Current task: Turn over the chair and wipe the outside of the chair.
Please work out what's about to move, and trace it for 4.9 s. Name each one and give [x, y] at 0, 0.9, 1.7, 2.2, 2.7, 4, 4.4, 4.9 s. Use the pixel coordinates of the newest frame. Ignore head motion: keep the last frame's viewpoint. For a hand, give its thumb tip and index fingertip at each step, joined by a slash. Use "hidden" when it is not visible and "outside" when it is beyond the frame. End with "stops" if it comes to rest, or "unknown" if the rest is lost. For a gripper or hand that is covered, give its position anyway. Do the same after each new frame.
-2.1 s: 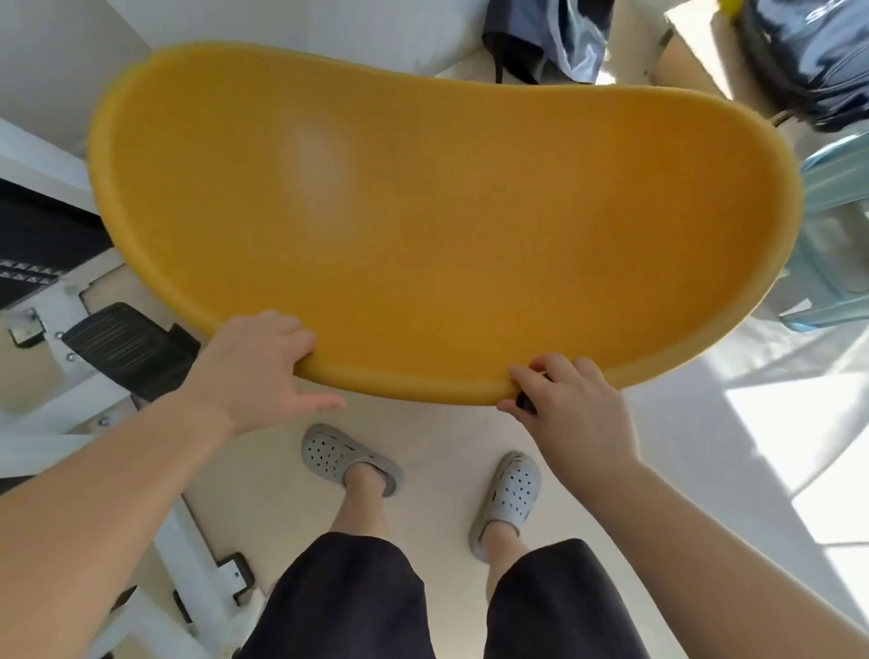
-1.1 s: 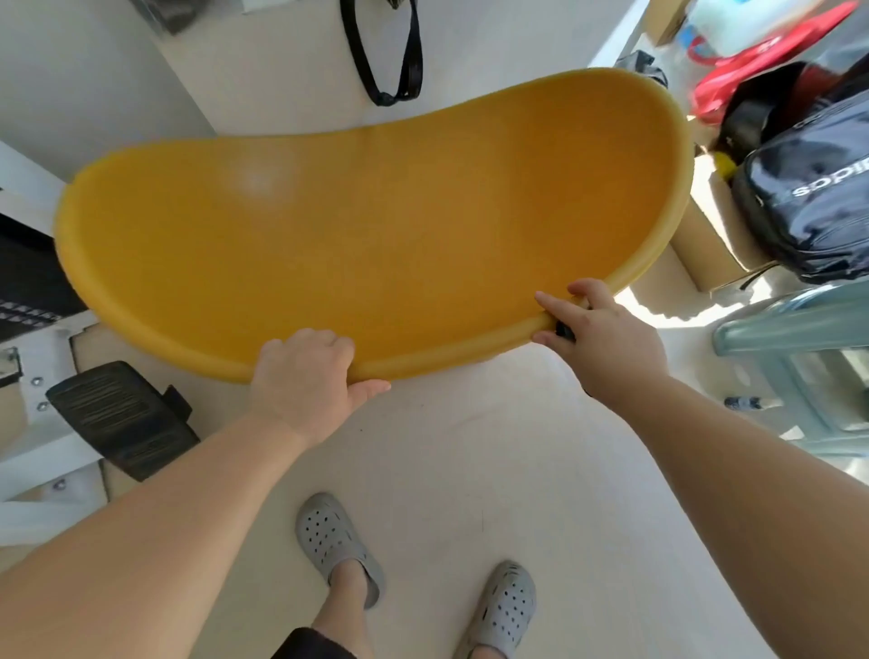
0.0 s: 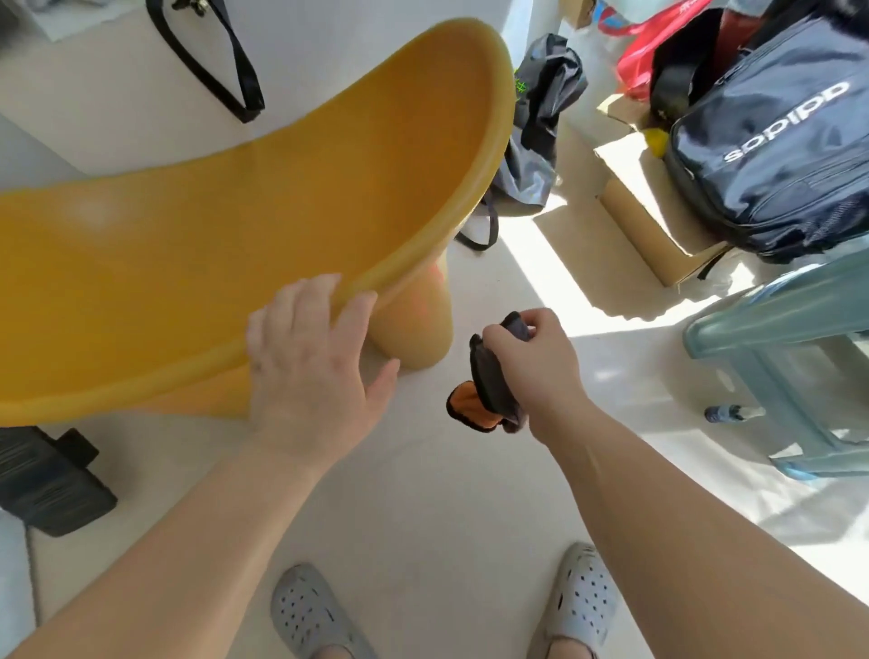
gray and orange cleaning cloth: [489, 380] [495, 303] [493, 218] [475, 197] [475, 198] [479, 172] [499, 112] [494, 148]
left hand: [384, 366]/[359, 307] [474, 275]/[457, 198] [488, 158]/[503, 141] [496, 160]/[516, 156] [496, 160]/[512, 152] [493, 158]/[505, 142] [485, 157]/[499, 131] [488, 156]/[502, 127]
right hand: [494, 329]/[507, 325] [516, 259]/[522, 265] [500, 207]/[513, 192] [480, 194]/[464, 177] [486, 175]/[474, 187] [488, 172]/[484, 147] [510, 116]/[492, 98] [497, 159]/[492, 134]

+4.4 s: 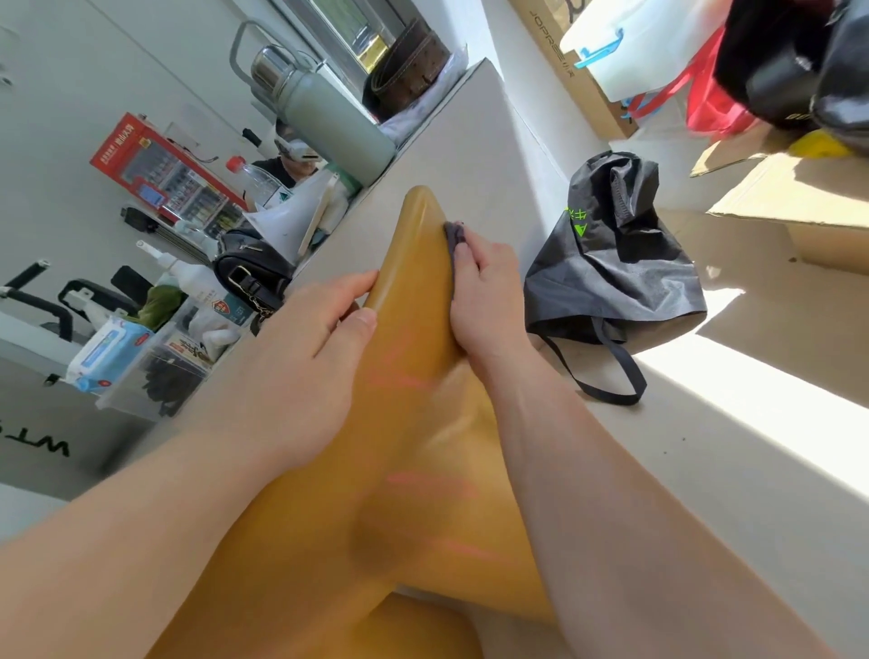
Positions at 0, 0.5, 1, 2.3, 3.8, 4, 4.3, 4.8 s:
gray and orange cleaning cloth: [454, 245] [468, 282] [478, 377] [449, 227] [470, 452] [421, 459] [506, 471] [476, 449]
left hand: [363, 300]/[387, 261] [367, 296]/[389, 256] [364, 296]/[386, 255] [369, 297]/[381, 249] [305, 449]/[302, 375] [288, 449]/[301, 375] [268, 446]/[302, 376] [255, 449]/[304, 384]
right hand: [466, 241]/[438, 238] [473, 292]/[462, 271] [487, 364]/[467, 382] [454, 229]/[433, 238] [463, 439]/[467, 411] [383, 472]/[419, 406] [509, 464]/[501, 451] [496, 448]/[478, 467]

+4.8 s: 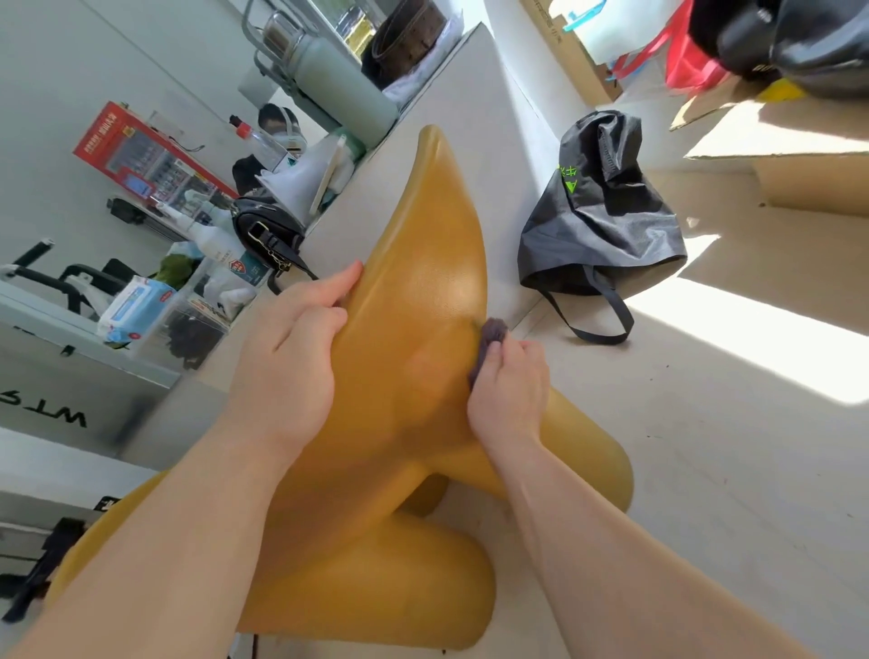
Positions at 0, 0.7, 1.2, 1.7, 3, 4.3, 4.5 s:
gray and orange cleaning cloth: [489, 347] [476, 360] [514, 412] [532, 465] [496, 442] [477, 298] [465, 210]
left hand: [330, 296]/[363, 251] [356, 328]/[352, 264] [354, 332]/[350, 262] [344, 481]/[278, 404] [288, 498]/[242, 421] [422, 201]/[417, 148] [422, 209]/[418, 158]
right hand: [506, 343]/[491, 362] [472, 354]/[482, 334] [516, 409]/[533, 390] [545, 451]/[569, 432] [498, 434]/[531, 405] [491, 239]/[489, 230] [442, 177]/[442, 148]

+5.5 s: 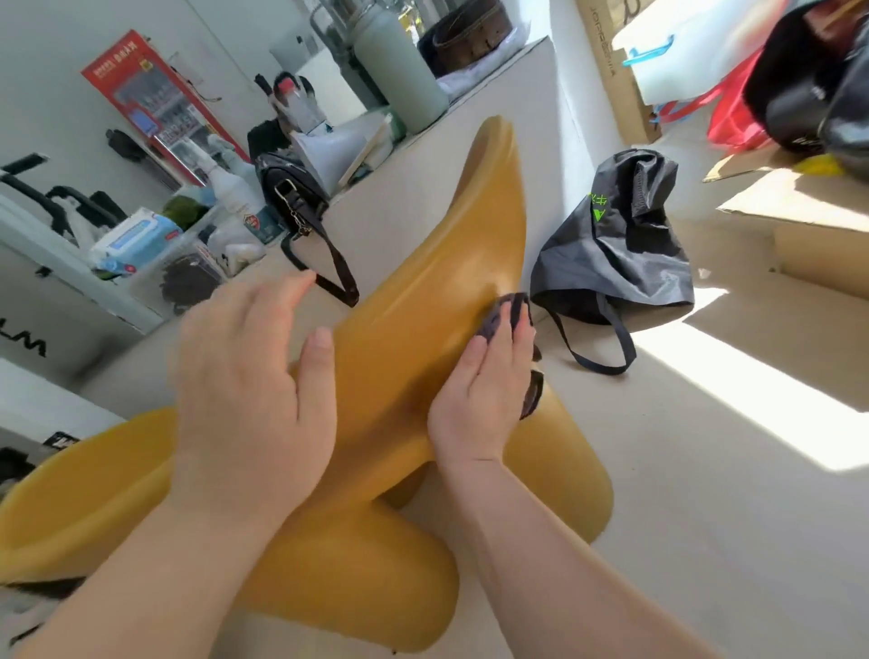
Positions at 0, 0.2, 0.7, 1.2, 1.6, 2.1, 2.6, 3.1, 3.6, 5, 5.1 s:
gray and orange cleaning cloth: [509, 342] [410, 366] [366, 447] [394, 432] [447, 445] [434, 413] [320, 471] [256, 526] [251, 511] [317, 550] [319, 593]
left hand: [315, 331]/[305, 280] [260, 465]/[213, 390] [204, 542]/[174, 441] [190, 542]/[171, 444] [181, 543]/[169, 444] [179, 538]/[172, 443] [175, 568]/[130, 469] [121, 583]/[107, 496] [114, 586]/[116, 499] [139, 573]/[117, 498] [140, 578]/[113, 528]
right hand: [487, 336]/[511, 300] [364, 378]/[413, 319] [298, 457]/[369, 393] [348, 429]/[424, 383] [397, 426]/[471, 394] [394, 417]/[448, 364] [298, 455]/[367, 382] [221, 520]/[311, 441] [233, 498]/[308, 428] [299, 545]/[351, 468] [322, 549]/[346, 472]

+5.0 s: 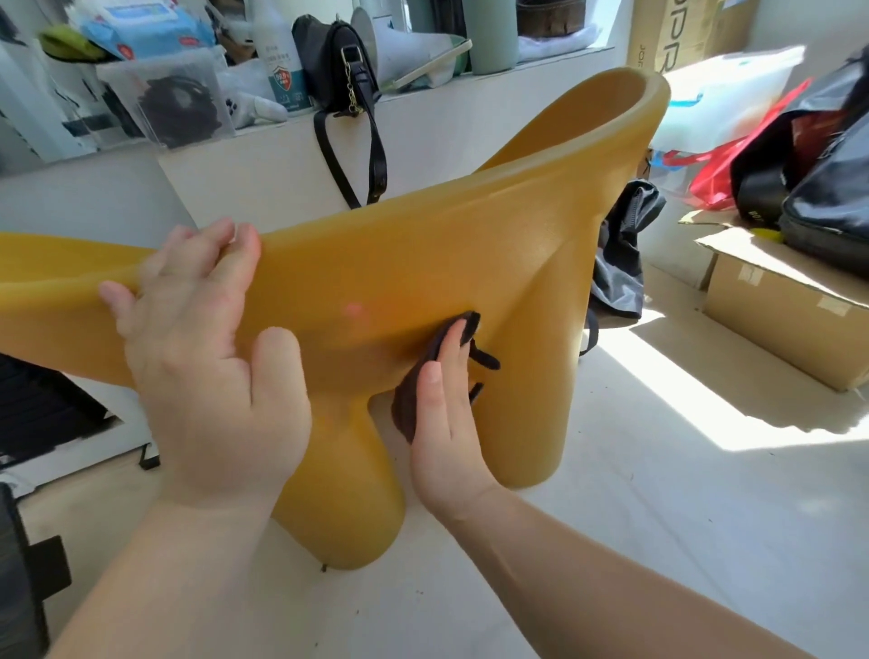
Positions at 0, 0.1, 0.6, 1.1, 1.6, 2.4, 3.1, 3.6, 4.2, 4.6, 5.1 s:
gray and orange cleaning cloth: [428, 378] [415, 423] [508, 447] [463, 454] [364, 534] [429, 382] [439, 363] [453, 328] [477, 320] [349, 386] [339, 366]
left hand: [262, 332]/[252, 241] [279, 332]/[263, 263] [485, 389]/[497, 371] [395, 419]/[416, 402] [351, 430]/[369, 415] [273, 359]/[223, 302] [186, 309]/[153, 257] [187, 302]/[153, 254] [153, 300]/[152, 261] [149, 312]/[160, 255] [169, 344]/[152, 254]
right hand: [435, 357]/[467, 313] [447, 371]/[457, 318] [495, 386]/[490, 358] [428, 438]/[420, 427] [377, 448]/[359, 477] [345, 378]/[406, 310] [417, 370]/[364, 370] [435, 321]/[377, 321] [467, 322]/[406, 328] [344, 404]/[276, 409] [323, 380]/[266, 382]

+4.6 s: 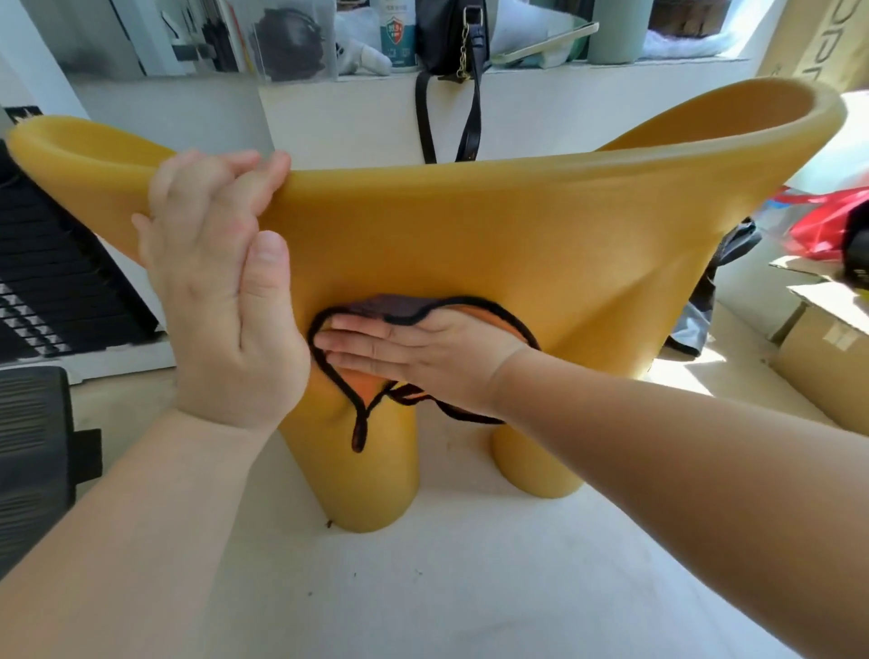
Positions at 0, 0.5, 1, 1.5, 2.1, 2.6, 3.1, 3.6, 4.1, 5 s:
gray and orange cleaning cloth: [414, 353] [414, 330] [560, 300] [367, 352] [323, 369] [227, 364] [235, 355] [208, 319] [229, 342] [214, 328]
left hand: [267, 226]/[283, 172] [276, 265]/[276, 169] [282, 259]/[268, 184] [188, 322]/[150, 270] [311, 346]/[256, 305] [238, 319]/[194, 311] [294, 308]/[221, 281] [265, 271]/[176, 237] [266, 284]/[189, 273] [211, 265]/[154, 269]
right hand: [404, 370]/[340, 358] [395, 340]/[338, 330] [531, 286]/[476, 265] [345, 345]/[279, 307] [366, 355]/[295, 317] [357, 231]/[269, 177] [365, 226]/[270, 177] [373, 218]/[272, 173] [363, 219]/[271, 175] [371, 223]/[270, 176]

